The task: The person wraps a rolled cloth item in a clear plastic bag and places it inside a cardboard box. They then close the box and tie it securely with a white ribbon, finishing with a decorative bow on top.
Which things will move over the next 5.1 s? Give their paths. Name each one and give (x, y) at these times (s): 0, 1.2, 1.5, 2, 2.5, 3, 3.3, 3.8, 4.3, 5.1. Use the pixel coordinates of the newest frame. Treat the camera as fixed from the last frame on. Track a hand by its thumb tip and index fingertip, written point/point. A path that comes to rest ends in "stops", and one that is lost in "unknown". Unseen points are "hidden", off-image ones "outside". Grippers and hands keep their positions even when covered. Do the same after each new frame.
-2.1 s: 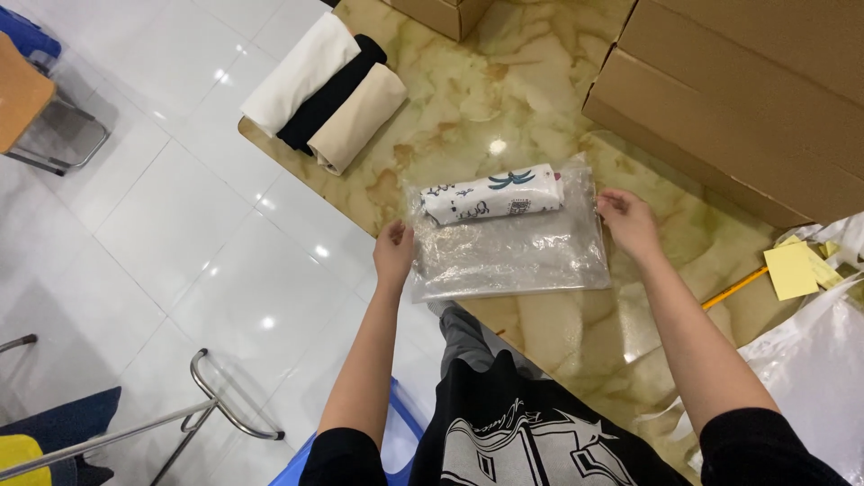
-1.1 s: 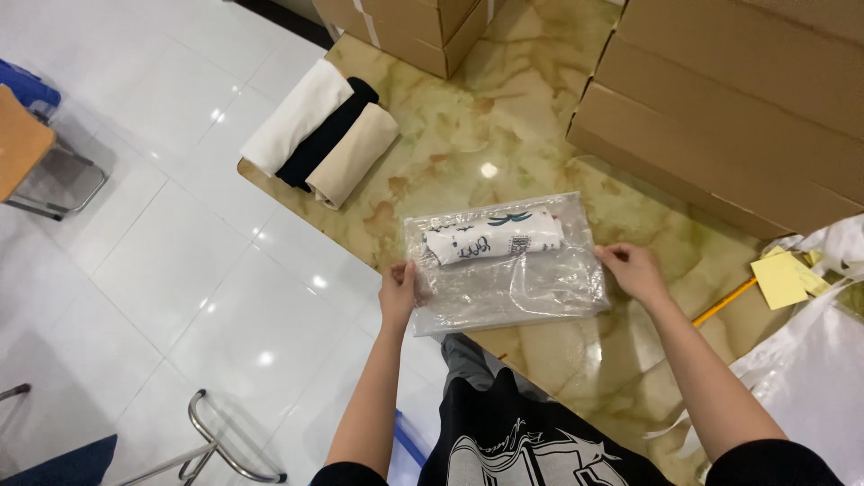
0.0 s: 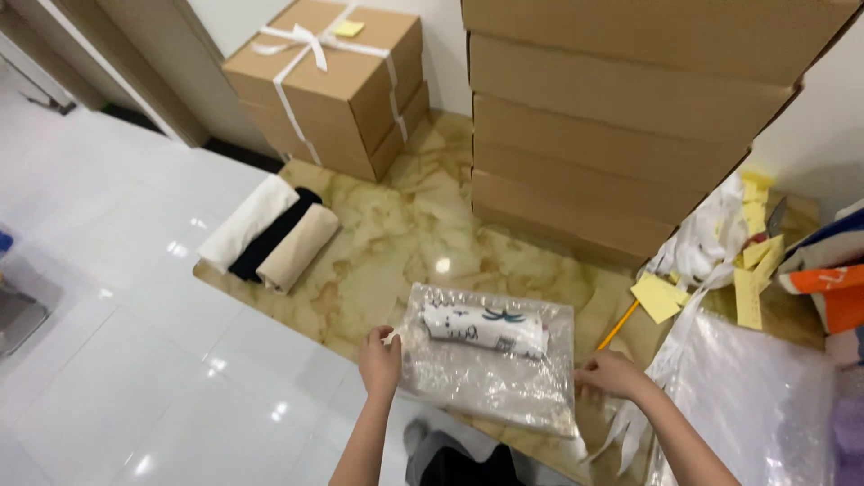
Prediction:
clear plastic bag with rolled printed cloth: (489, 354) (468, 353) stops
brown cardboard mailer box: hidden outside outside (273, 145) (322, 231) (339, 254) (347, 262) (354, 259) (357, 266) (319, 259)
left hand: (395, 337)/(390, 332) (366, 108)/(382, 105) (271, 70)/(285, 56) (87, 147)/(137, 146) (182, 167)/(220, 168) (218, 235)/(247, 232) (234, 253)/(263, 249) (237, 268)/(265, 263) (261, 238)/(290, 235) (247, 265)/(267, 251)
right hand: (571, 375)/(580, 384) outside outside (324, 152)/(317, 145) (333, 278)/(308, 218) (344, 291)/(302, 251) (357, 278)/(320, 255) (361, 275)/(326, 253) (373, 297)/(334, 247) (270, 133)/(249, 130)

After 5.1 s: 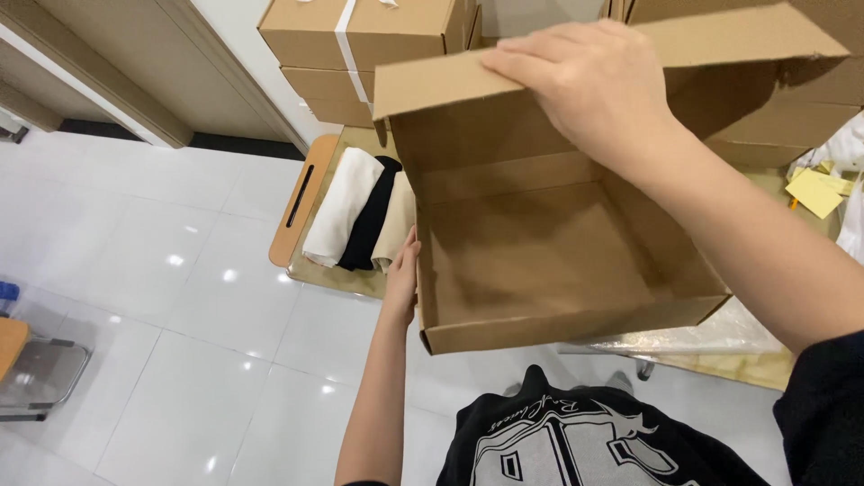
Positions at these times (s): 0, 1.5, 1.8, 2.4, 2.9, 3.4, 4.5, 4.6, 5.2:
clear plastic bag with rolled printed cloth: (702, 337) (668, 307) (664, 302) (754, 339) outside outside (575, 260) (552, 262) (552, 262)
brown cardboard mailer box: (553, 216) (501, 228) (510, 229) (550, 237) (553, 232) (553, 232) (553, 232) (550, 231) (551, 243)
left hand: (415, 245)/(416, 227) (418, 264)/(405, 250) (427, 262)/(414, 252) (490, 297)/(479, 279) (588, 308)/(569, 278) (723, 300)/(685, 272) (485, 275)/(486, 290) (465, 271)/(472, 286) (419, 159)/(379, 165)
right hand: (531, 56)/(492, 60) (747, 282)/(757, 284) (722, 257)/(733, 278) outside outside outside (642, 199)/(652, 170) (643, 196)/(652, 172) (681, 257)/(677, 249)

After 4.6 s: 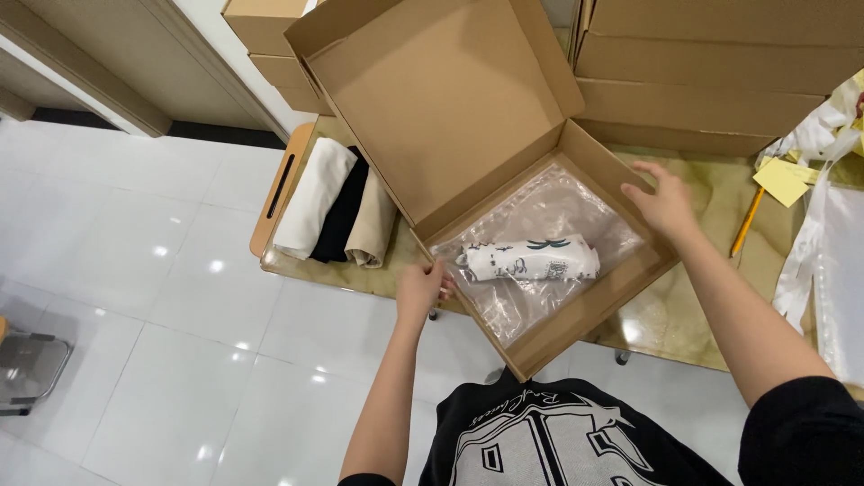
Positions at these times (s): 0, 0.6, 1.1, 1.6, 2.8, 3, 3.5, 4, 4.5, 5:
brown cardboard mailer box: (529, 223) (529, 235) (528, 243) (533, 206) (519, 236) (522, 233) (533, 215) (564, 203) (572, 161) (561, 150)
left hand: (445, 264)/(452, 279) (394, 151)/(356, 158) (403, 177)/(382, 159) (431, 193)/(419, 166) (426, 268)/(405, 256) (424, 267)/(404, 257) (387, 249)/(388, 222) (355, 201)/(379, 174) (369, 154)/(402, 132) (416, 178)/(389, 146)
right hand: (622, 188)/(632, 163) (658, 248)/(655, 240) (657, 264)/(651, 256) (635, 263)/(630, 255) (632, 346)/(630, 288) (628, 341)/(629, 288) (674, 299)/(691, 247) (743, 243)/(745, 214) (791, 158)/(746, 138) (689, 169)/(754, 129)

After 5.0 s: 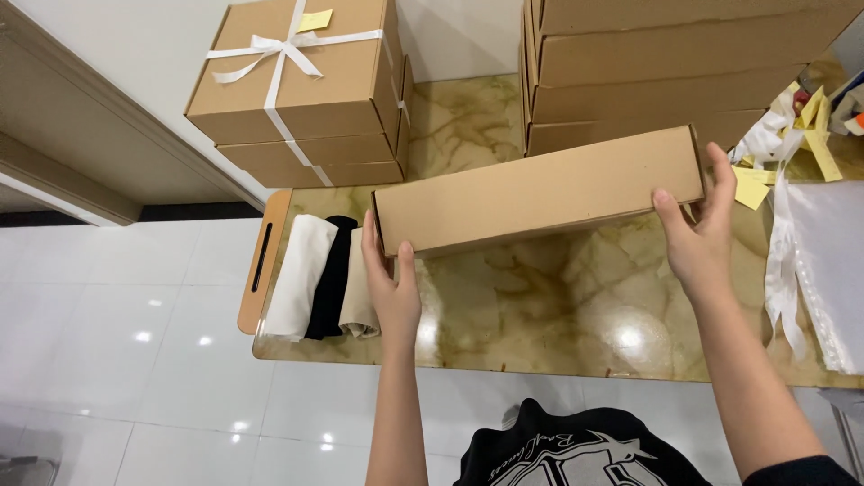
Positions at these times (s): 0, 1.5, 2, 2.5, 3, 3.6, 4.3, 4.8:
brown cardboard mailer box: (537, 193) (552, 268) (557, 262) stops
white ribbon: (782, 250) (782, 250) (809, 221) (852, 196) outside outside (646, 290) (573, 413)
left hand: (401, 243)/(369, 214) (679, 294)/(669, 268) (782, 243)/(774, 225) (805, 205)/(794, 195) (819, 207)/(812, 198) (844, 216)/(789, 216) (362, 467)/(346, 465) outside/(443, 478)
right hand: (661, 191)/(711, 146) (745, 270)/(745, 254) (767, 224)/(768, 218) (807, 238)/(788, 243) (823, 160)/(818, 159) (831, 126)/(805, 129) (754, 155)/(732, 152) (531, 335)/(489, 334)

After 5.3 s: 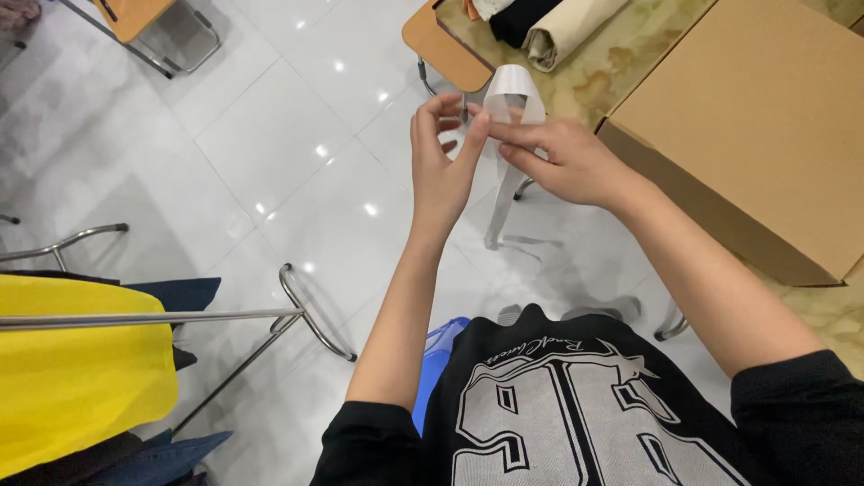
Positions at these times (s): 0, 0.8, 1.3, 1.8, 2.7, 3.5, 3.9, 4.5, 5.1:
brown cardboard mailer box: (749, 128) (749, 128) (749, 128) (749, 128) (749, 128) (749, 128) (749, 128) (749, 128) (779, 128)
white ribbon: (513, 108) (522, 81) (552, 68) (567, 91) (540, 131) (785, 174) (815, 144) (803, 116) (793, 117)
left hand: (486, 119)/(458, 100) (507, 84)/(528, 64) (577, 65)/(548, 76) (578, 76)/(570, 100) (515, 123)/(510, 138) (644, 133)/(622, 139) (663, 82)/(644, 86) (661, 45)/(644, 58) (650, 48)/(643, 65)
right hand: (505, 151)/(477, 136) (519, 110)/(496, 93) (560, 95)/(571, 133) (576, 38)/(545, 116) (569, 135)/(582, 153) outside outside outside outside

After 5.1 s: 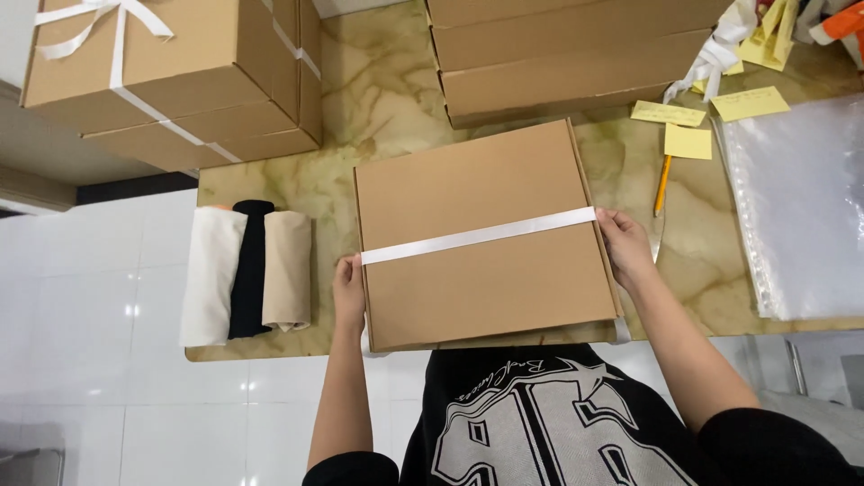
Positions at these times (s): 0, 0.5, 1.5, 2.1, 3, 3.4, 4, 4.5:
brown cardboard mailer box: (482, 235) (480, 235) (488, 153) (477, 152) (487, 157) stops
white ribbon: (479, 235) (479, 233) (618, 214) (606, 239) (545, 210) (484, 235) (488, 235) (491, 232)
left hand: (355, 255)/(365, 264) (356, 259)/(366, 270) (333, 217)/(342, 229) (330, 230)/(344, 238) (416, 247)/(411, 240) (460, 237)/(456, 231) (498, 244)/(498, 236) (499, 228)/(498, 244)
right hand: (597, 207)/(592, 211) (599, 218)/(594, 223) (643, 157)/(654, 161) (631, 177)/(622, 189) (547, 205)/(541, 208) (498, 225)/(501, 232) (485, 258)/(485, 259) (493, 266)/(496, 267)

